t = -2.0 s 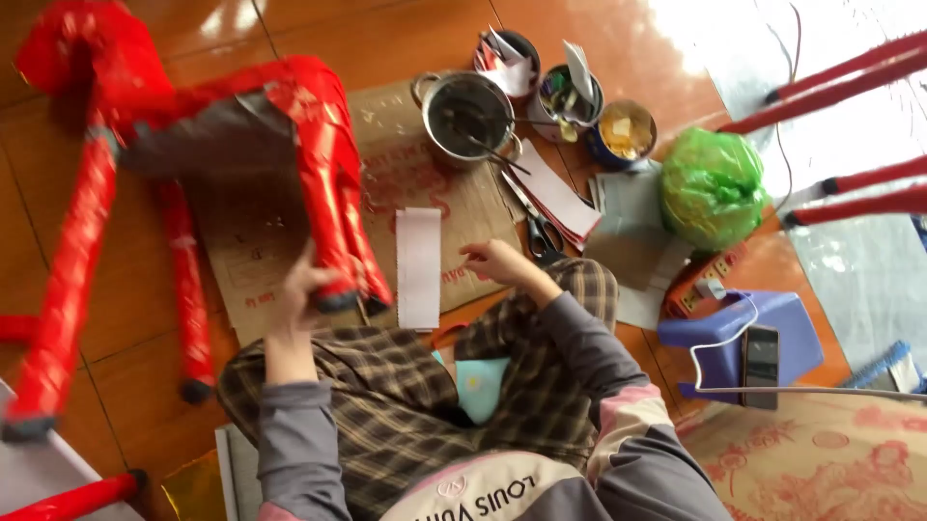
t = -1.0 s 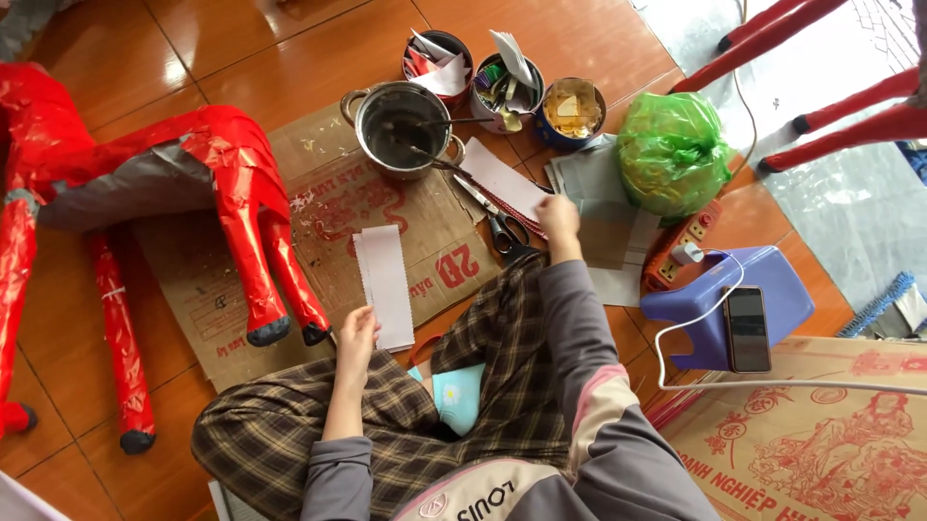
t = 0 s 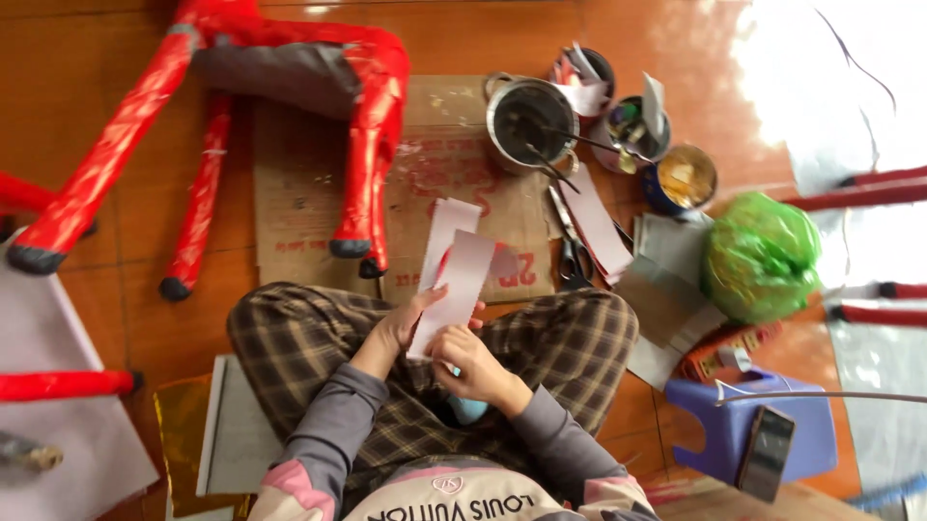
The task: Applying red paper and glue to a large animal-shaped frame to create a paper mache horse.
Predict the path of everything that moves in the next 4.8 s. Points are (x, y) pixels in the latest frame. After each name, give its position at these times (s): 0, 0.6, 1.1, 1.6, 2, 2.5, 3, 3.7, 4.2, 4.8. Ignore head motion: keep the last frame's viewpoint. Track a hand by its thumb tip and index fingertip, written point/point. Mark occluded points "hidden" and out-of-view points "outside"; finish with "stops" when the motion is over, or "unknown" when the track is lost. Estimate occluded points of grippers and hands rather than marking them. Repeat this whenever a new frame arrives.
folded red and white paper strip: (456, 294) (441, 308) (427, 294) (451, 316) (468, 315) (472, 317) (493, 310) (431, 253) (415, 258) (434, 290)
left hand: (450, 280)/(479, 304) (454, 300)/(446, 266) (392, 229)/(439, 226) (444, 262)/(475, 259) (450, 273)/(486, 276) (470, 289)/(496, 279) (490, 327)/(496, 330) (385, 241)/(453, 245) (412, 249)/(435, 241) (422, 250)/(450, 263)
right hand: (429, 361)/(438, 365) (469, 275)/(470, 266) (455, 344)/(461, 334) (498, 358)/(507, 329) (483, 290)/(511, 260) (480, 281)/(499, 258) (522, 260)/(518, 267) (448, 308)/(433, 309) (448, 324)/(442, 318) (487, 316)/(489, 319)

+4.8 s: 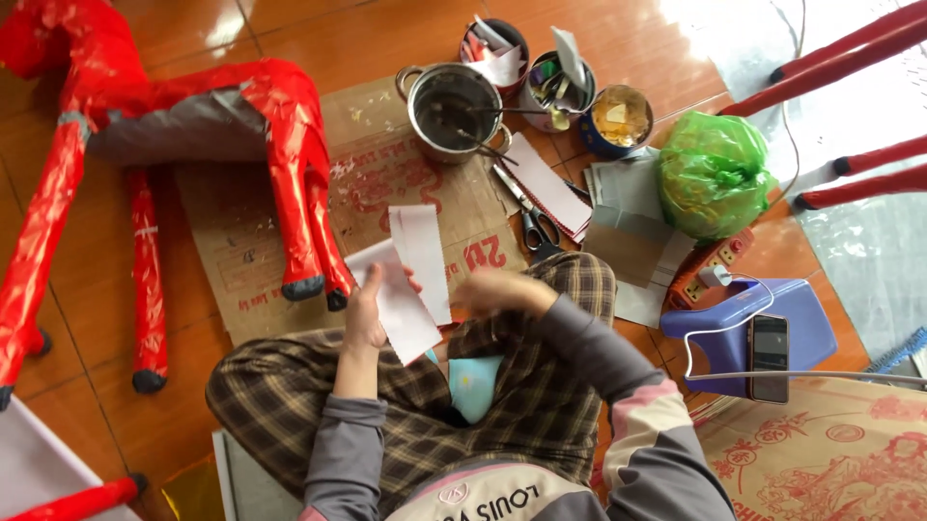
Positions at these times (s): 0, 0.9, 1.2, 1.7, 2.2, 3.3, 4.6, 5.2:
folded red and white paper strip: (395, 301) (387, 304) (382, 314) (390, 330) (393, 331) (381, 324) (405, 260) (387, 278)
black-handled scissors: (530, 217) (452, 301) (462, 327) (454, 332) (449, 321) (406, 309) (433, 319) (516, 219)
left hand: (373, 265)/(406, 269) (362, 259)/(400, 264) (369, 271)/(403, 265) (401, 305)/(415, 306) (420, 301)/(420, 316) (380, 263)/(414, 287) (381, 273)/(384, 247) (391, 267)/(408, 279)
right hand: (461, 309)/(464, 311) (460, 340)/(437, 300) (487, 370)/(442, 327) (486, 355)/(441, 343) (462, 352)/(435, 336) (411, 316)/(394, 303) (436, 335)/(411, 320) (512, 241)/(519, 225)

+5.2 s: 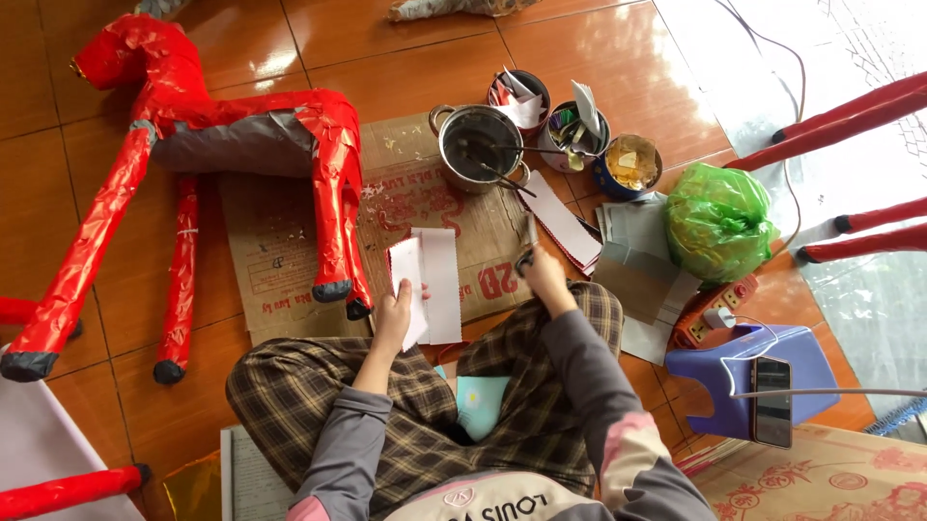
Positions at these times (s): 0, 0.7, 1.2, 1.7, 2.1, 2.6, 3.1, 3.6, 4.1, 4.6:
folded red and white paper strip: (407, 289) (502, 241) (489, 239) stops
black-handled scissors: (529, 249) (552, 242) stops
thin glue brush: (508, 181) (508, 181) (508, 181) (486, 155) (458, 183) (453, 218) (414, 259) (435, 317) (459, 304) (443, 309)
left hand: (414, 276)/(428, 291) (428, 296)/(409, 283) (431, 292)/(427, 253) (410, 285)/(410, 275) (410, 287)/(405, 276) (413, 289)/(410, 291) (418, 287)/(415, 288) (412, 294)/(416, 295) (411, 290)/(410, 292) (415, 313)/(412, 313)
right hand: (525, 267)/(532, 253) (512, 246)/(520, 249) (467, 265)/(465, 266) (506, 181)/(501, 172) (474, 218)/(475, 213) (474, 232)/(465, 229) (455, 291)/(433, 273) (476, 350)/(462, 335) (497, 344)/(483, 322) (488, 341)/(471, 324)

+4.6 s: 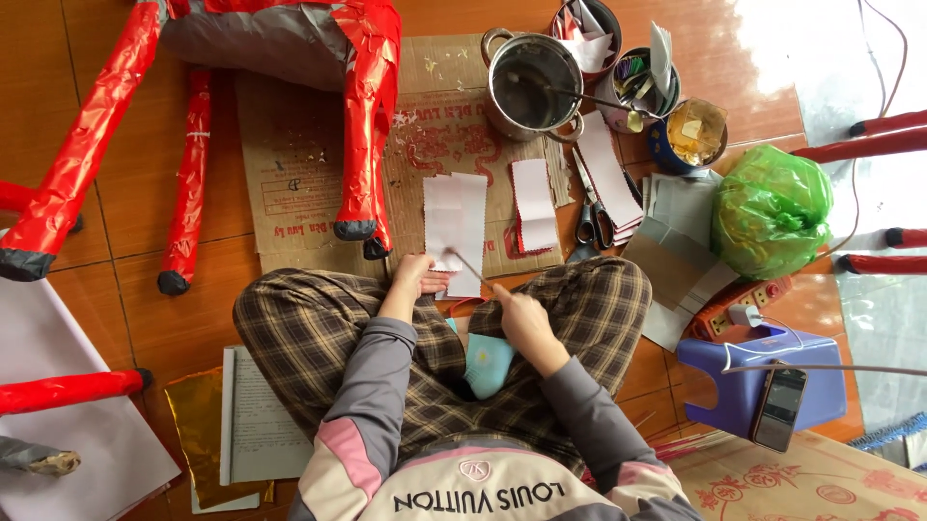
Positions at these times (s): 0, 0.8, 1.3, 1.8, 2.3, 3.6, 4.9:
red paper mache horse: (264, 32) (264, 32) (264, 32) (264, 32) (263, 31) outside outside
small red and white paper piece: (442, 223) (445, 222) (448, 218) (465, 189) (493, 248) (484, 444) (431, 13)
thin glue brush: (472, 271) (475, 222) (494, 175) (564, 146) stops
left hand: (437, 265)/(432, 263) (438, 261)/(438, 265) (440, 258)/(440, 259) (450, 204)/(456, 210) (424, 169)/(372, 116) (393, 265)/(375, 211) outside
right hand: (513, 311)/(497, 289) (506, 265)/(491, 242) (509, 215)/(497, 196) (501, 196)/(486, 162) (515, 236)/(520, 237) (483, 401)/(487, 418) outside

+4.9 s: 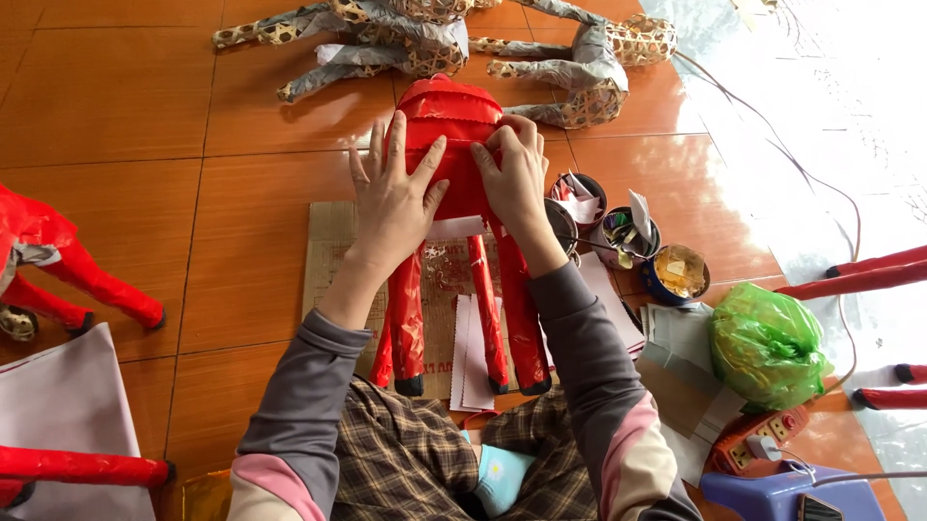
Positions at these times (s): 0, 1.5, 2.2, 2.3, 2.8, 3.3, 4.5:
red paper mache horse: (449, 166) (451, 167) (455, 175) (453, 175) (449, 179) (447, 170) (367, 152)
small red and white paper piece: (453, 185) (455, 190) (460, 209) (457, 209) (453, 216) (454, 198) hidden
left hand: (449, 177)/(446, 140) (446, 184)/(397, 122) (452, 229)/(379, 153) (446, 228)/(375, 154) (444, 229)/(371, 155) (441, 227)/(370, 160) (347, 199)/(310, 199)
right hand: (474, 145)/(488, 152) (466, 211)/(487, 144) (450, 280)/(471, 239) (453, 249)/(465, 228) (463, 246)/(467, 238) (456, 221)/(463, 211) (370, 176)/(376, 182)

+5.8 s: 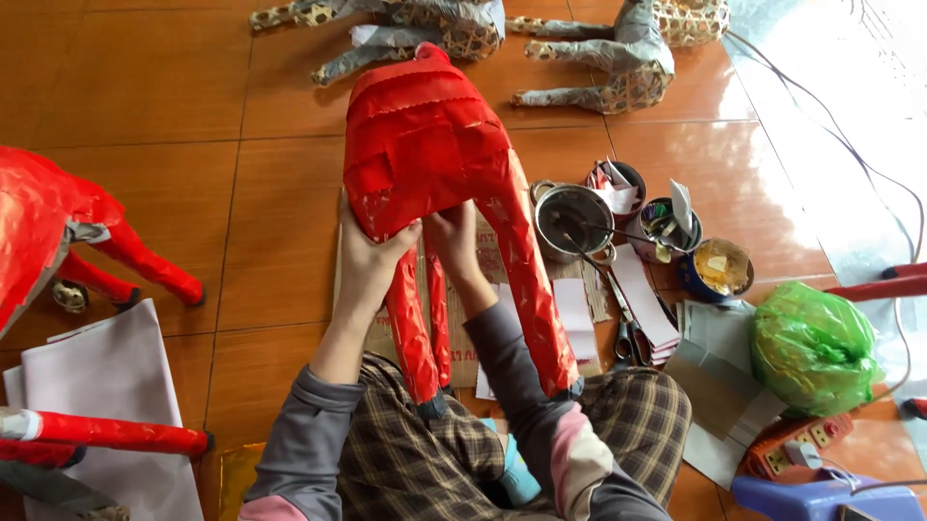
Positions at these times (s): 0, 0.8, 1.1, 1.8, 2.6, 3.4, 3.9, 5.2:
red paper mache horse: (427, 152) (440, 160) (438, 162) (453, 170) (439, 153) (424, 145) (461, 133) (478, 180)
left hand: (427, 213)/(361, 174) (443, 219)/(433, 162) (436, 199)/(422, 156) (445, 234)/(397, 197) (431, 214)/(391, 193) (427, 204)/(392, 195) (447, 307)/(399, 286) (388, 295)/(369, 285)
right hand: (425, 212)/(435, 191) (479, 210)/(462, 161) (474, 204)/(463, 146) (469, 220)/(456, 220) (442, 225)/(438, 223) (437, 202)/(453, 181) (439, 328)/(460, 254) (511, 290)/(521, 281)

